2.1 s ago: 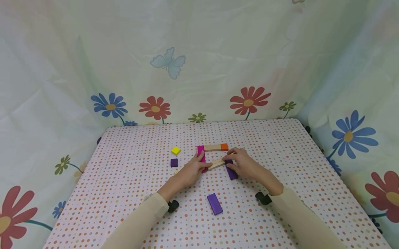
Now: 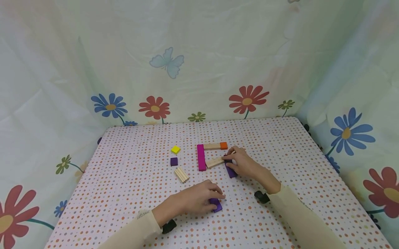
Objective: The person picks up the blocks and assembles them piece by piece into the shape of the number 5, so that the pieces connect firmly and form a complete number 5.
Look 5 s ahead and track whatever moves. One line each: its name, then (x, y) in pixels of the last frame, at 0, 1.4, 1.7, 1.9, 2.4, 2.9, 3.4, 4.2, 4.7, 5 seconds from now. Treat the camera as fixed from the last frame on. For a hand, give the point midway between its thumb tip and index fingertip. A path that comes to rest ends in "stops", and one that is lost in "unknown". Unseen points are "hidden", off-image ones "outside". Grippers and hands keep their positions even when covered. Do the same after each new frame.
bright purple rectangular block: (215, 203) (219, 196) (221, 193) (223, 191) (226, 187) (229, 185) stops
left hand: (229, 203) (228, 197) (230, 194) (232, 193) (236, 191) (239, 189) (240, 187) (241, 183) (225, 170) (212, 169)

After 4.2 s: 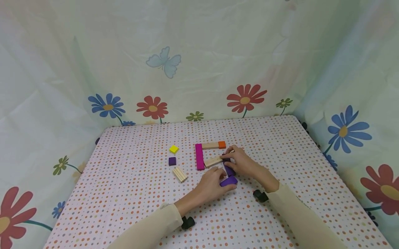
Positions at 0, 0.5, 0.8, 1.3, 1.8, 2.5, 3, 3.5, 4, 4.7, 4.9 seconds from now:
striped natural wood block: (180, 174) (180, 174) (180, 174) (180, 174) (180, 175) (182, 178) (192, 185) (196, 188) (206, 189) (213, 189) (214, 189)
left hand: (240, 182) (224, 169) (210, 168) (195, 171) (188, 174) (191, 178) (200, 186) (205, 189) (214, 190) (221, 191) (222, 191)

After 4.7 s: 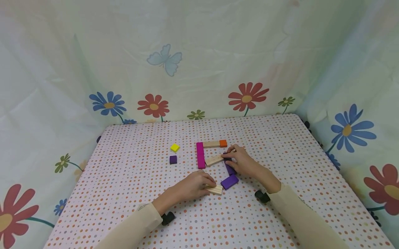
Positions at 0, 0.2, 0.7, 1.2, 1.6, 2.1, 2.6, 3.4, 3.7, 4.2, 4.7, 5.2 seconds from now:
small dark purple square block: (173, 159) (173, 159) (173, 159) (173, 159) (173, 159) (173, 160) (178, 162) (194, 182) (197, 186) (200, 187) stops
left hand: (222, 190) (223, 190) (223, 190) (211, 170) (190, 159) (185, 160) (190, 162) (206, 183) (209, 188) (212, 190) (213, 189) (205, 173)

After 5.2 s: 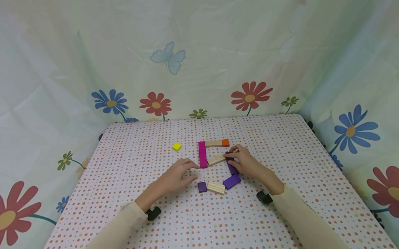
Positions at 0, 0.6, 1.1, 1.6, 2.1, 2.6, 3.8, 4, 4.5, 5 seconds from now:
small yellow square block: (177, 147) (177, 147) (177, 147) (175, 150) (177, 159) (182, 167) (193, 179) stops
left hand: (207, 173) (185, 148) (188, 146) (185, 149) (187, 159) (195, 168) (204, 182) (205, 183) (207, 182) (201, 168)

